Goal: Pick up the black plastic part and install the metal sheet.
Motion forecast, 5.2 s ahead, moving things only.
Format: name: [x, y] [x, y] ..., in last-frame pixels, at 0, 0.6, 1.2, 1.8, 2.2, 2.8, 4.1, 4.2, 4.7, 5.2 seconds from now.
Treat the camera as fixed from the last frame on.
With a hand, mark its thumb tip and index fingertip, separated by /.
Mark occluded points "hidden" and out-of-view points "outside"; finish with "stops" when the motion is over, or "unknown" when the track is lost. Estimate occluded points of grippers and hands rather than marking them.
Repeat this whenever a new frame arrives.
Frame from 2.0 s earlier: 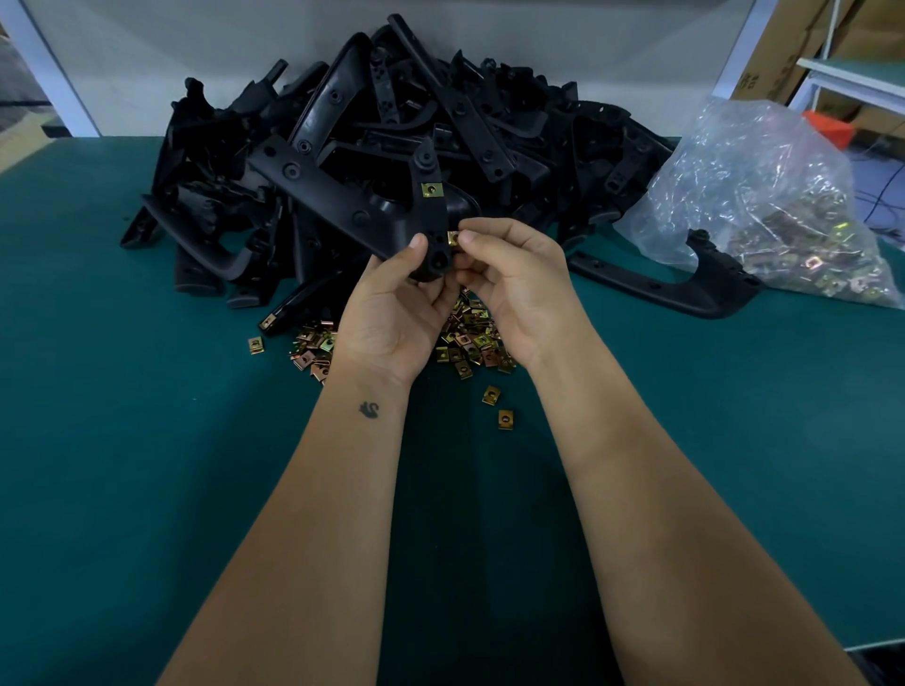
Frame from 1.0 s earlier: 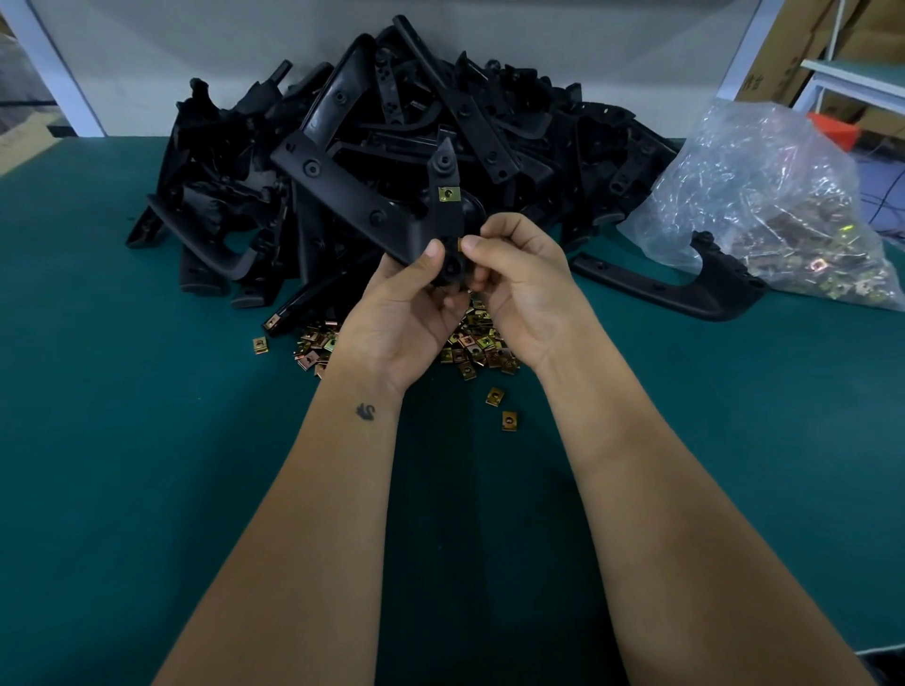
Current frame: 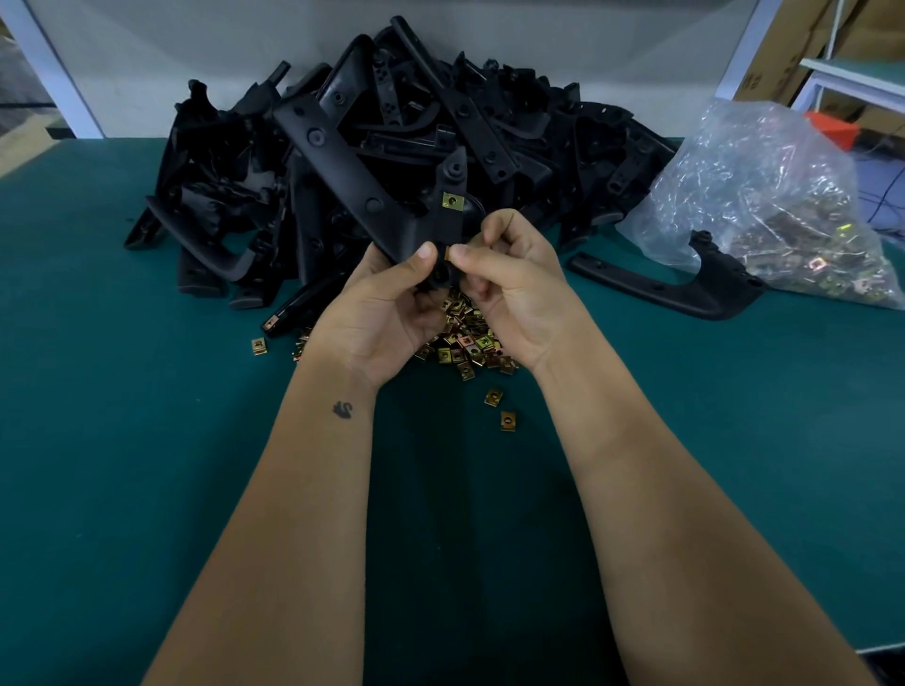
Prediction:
black plastic handle part: [392, 218] [389, 217] [365, 222] [370, 224] [391, 222] [419, 223] [539, 233] [593, 236] outside outside
brass metal clip: [450, 253] [443, 252] [440, 230] [443, 232] hidden hidden [618, 185] [678, 191] outside hidden
left hand: [438, 250]/[434, 233] [443, 255]/[442, 231] [427, 246]/[426, 215] [431, 250]/[430, 216] [445, 260]/[442, 210] [469, 263]/[473, 230] [513, 241]/[513, 234] [564, 245]/[564, 239] outside outside
right hand: [450, 256]/[491, 240] [443, 259]/[484, 247] [432, 239]/[440, 248] [425, 235]/[444, 254] [439, 223]/[458, 225] [475, 211]/[480, 223] [528, 215]/[520, 220] [580, 219]/[567, 227] outside outside

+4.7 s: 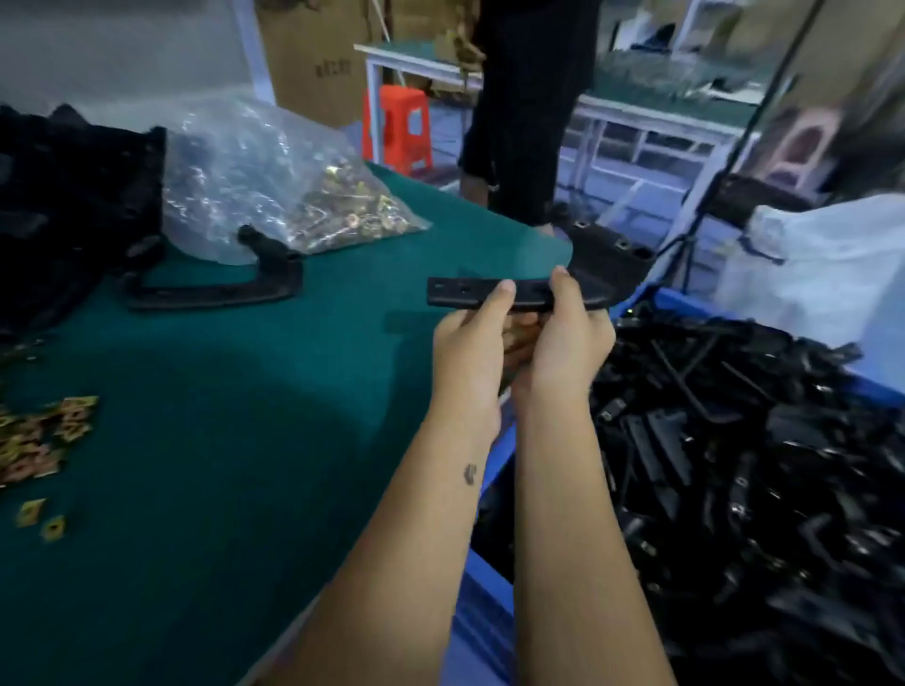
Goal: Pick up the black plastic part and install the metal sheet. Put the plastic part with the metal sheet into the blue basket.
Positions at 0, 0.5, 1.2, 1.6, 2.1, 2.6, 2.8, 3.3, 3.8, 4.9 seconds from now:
black plastic handle part: [554, 290] [725, 420] hidden hidden hidden hidden hidden hidden hidden hidden
black plastic handle part: [233, 291] [233, 291] [233, 291] [233, 291] [247, 313] outside outside outside outside outside
left hand: [512, 290]/[525, 297] [617, 384]/[635, 391] [68, 341]/[109, 322] outside outside outside outside outside outside outside
right hand: [547, 274]/[546, 268] [697, 398]/[680, 413] [59, 300]/[23, 289] [118, 293]/[99, 275] [151, 303]/[176, 289] outside outside outside outside [57, 346]/[58, 297]

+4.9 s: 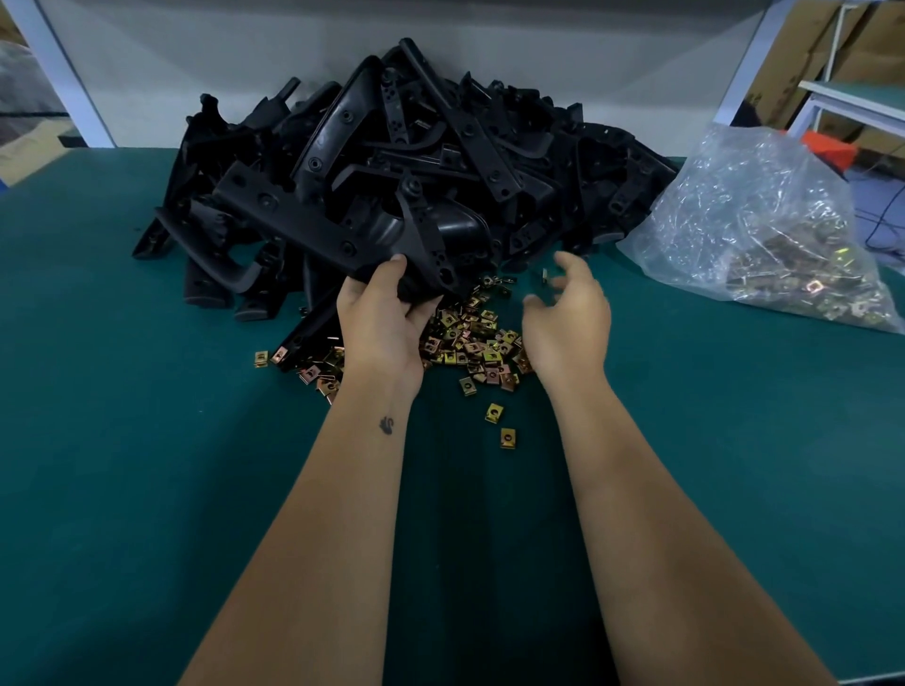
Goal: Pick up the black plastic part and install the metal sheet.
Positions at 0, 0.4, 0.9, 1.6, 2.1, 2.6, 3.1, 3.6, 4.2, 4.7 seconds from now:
black plastic handle part: [363, 256] [361, 257] [366, 256] [362, 258] [365, 256] [393, 262] [400, 251] [366, 261] [384, 255] [388, 253]
brass metal clip: hidden hidden hidden [445, 315] [470, 265] [477, 249] [466, 262] [485, 248] [499, 250] [489, 245]
left hand: [404, 260]/[398, 255] [400, 262]/[398, 252] [406, 263]/[402, 255] [401, 263]/[399, 254] [403, 262]/[403, 253] [426, 266]/[355, 187] [455, 261]/[482, 259] [414, 248]/[428, 251] [447, 246]/[434, 280] [450, 249]/[448, 221]
right hand: [535, 295]/[550, 258] [450, 318]/[458, 309] [448, 318]/[449, 310] [447, 318]/[451, 310] [464, 274]/[473, 252] [470, 265]/[472, 239] [459, 275]/[454, 248] [484, 260]/[483, 244] [497, 269]/[497, 248] [496, 261]/[491, 241]

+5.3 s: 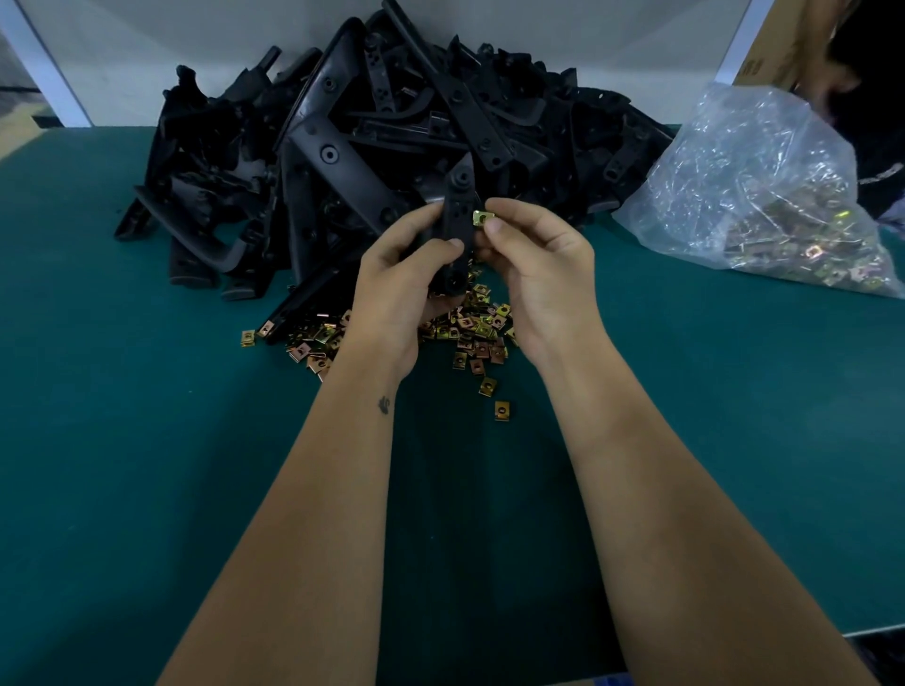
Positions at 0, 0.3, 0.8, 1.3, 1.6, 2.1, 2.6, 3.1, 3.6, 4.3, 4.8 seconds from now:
black plastic handle part: [400, 221] [404, 221] [405, 221] [404, 221] [409, 220] [415, 219] [422, 228] [422, 225] [333, 213] [341, 220] [343, 220]
brass metal clip: [482, 218] [483, 218] [483, 223] [482, 223] [484, 229] hidden hidden hidden [380, 172] [398, 182] [396, 179]
left hand: [454, 241]/[453, 200] [460, 249]/[464, 206] [461, 233]/[470, 209] [460, 234]/[468, 212] [464, 236]/[476, 217] [479, 241]/[474, 212] [484, 258]/[475, 227] [485, 251]/[476, 220] [382, 215]/[383, 180] [396, 223]/[401, 184] [397, 220]/[395, 182]
right hand: [484, 232]/[485, 213] [490, 231]/[488, 211] [487, 230]/[488, 215] [477, 235]/[482, 214] [479, 239]/[484, 212] [486, 235]/[500, 209] [483, 248]/[502, 223] [485, 239]/[502, 222] [445, 284]/[435, 284] [421, 321]/[419, 312] [445, 276]/[437, 254]

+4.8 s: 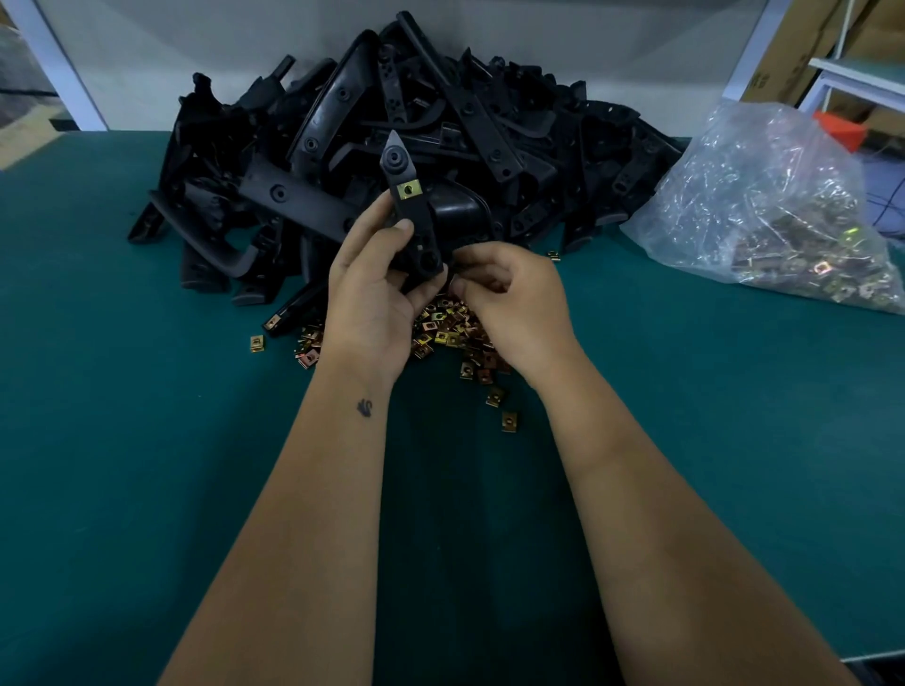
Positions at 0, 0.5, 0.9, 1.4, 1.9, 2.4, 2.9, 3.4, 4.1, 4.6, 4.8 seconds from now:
black plastic handle part: [355, 229] [372, 230] [378, 230] [380, 228] [380, 229] [386, 227] [393, 230] [402, 234] [416, 238] [384, 242] [393, 242]
brass metal clip: [409, 190] [438, 194] [446, 195] [448, 197] [449, 198] [456, 200] [464, 201] [471, 204] [484, 221] [443, 192] [450, 190]
brass metal clip: [454, 279] [482, 244] [481, 237] [483, 237] [474, 246] [474, 250] [480, 250] [485, 254] [477, 244] [470, 237] [478, 235]
left hand: [408, 230]/[408, 193] [432, 244]/[433, 196] [435, 254]/[438, 199] [439, 254]/[441, 201] [438, 255]/[443, 200] [447, 257]/[446, 200] [459, 263]/[454, 206] [465, 266]/[456, 211] [470, 277]/[463, 223] [455, 261]/[446, 211] [458, 259]/[448, 206]
right hand: [454, 285]/[447, 264] [486, 245]/[486, 232] [485, 246]/[488, 239] [489, 248]/[485, 234] [480, 257]/[474, 240] [472, 255]/[475, 241] [479, 255]/[487, 243] [481, 258]/[490, 248] [476, 269]/[494, 252] [489, 242]/[479, 241] [457, 252]/[472, 253]

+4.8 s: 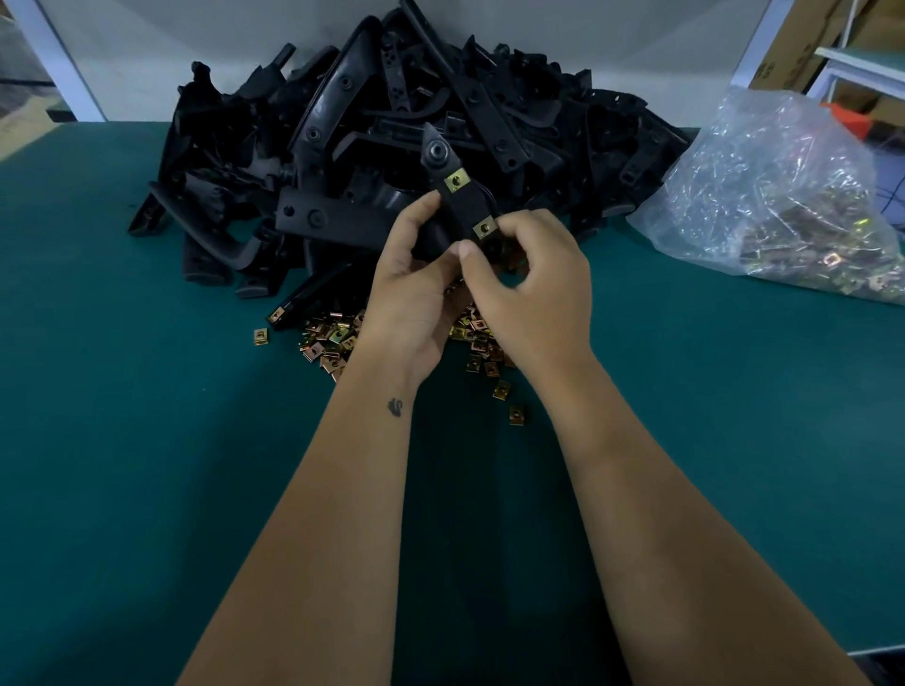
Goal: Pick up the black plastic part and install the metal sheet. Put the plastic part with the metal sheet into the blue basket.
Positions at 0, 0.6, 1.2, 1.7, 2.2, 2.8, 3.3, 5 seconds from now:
black plastic handle part: [399, 233] [406, 233] [428, 233] [407, 235] [403, 232] [458, 235] [490, 227] hidden
brass metal clip: [457, 180] [467, 183] [509, 214] [470, 183] [469, 179] [488, 155] [530, 147] hidden
brass metal clip: [485, 226] [493, 233] [494, 231] [494, 230] [494, 225] [524, 186] [569, 182] hidden
left hand: [464, 251]/[454, 196] [471, 255]/[462, 199] [496, 278]/[508, 230] [473, 252]/[462, 201] [470, 249]/[464, 195] [407, 228]/[325, 182] [394, 216]/[381, 194] outside
right hand: [465, 243]/[479, 244] [468, 236]/[494, 238] [494, 219]/[509, 226] [469, 231]/[496, 243] [469, 235]/[488, 230] [465, 238]/[476, 222] [512, 224]/[516, 222] unknown

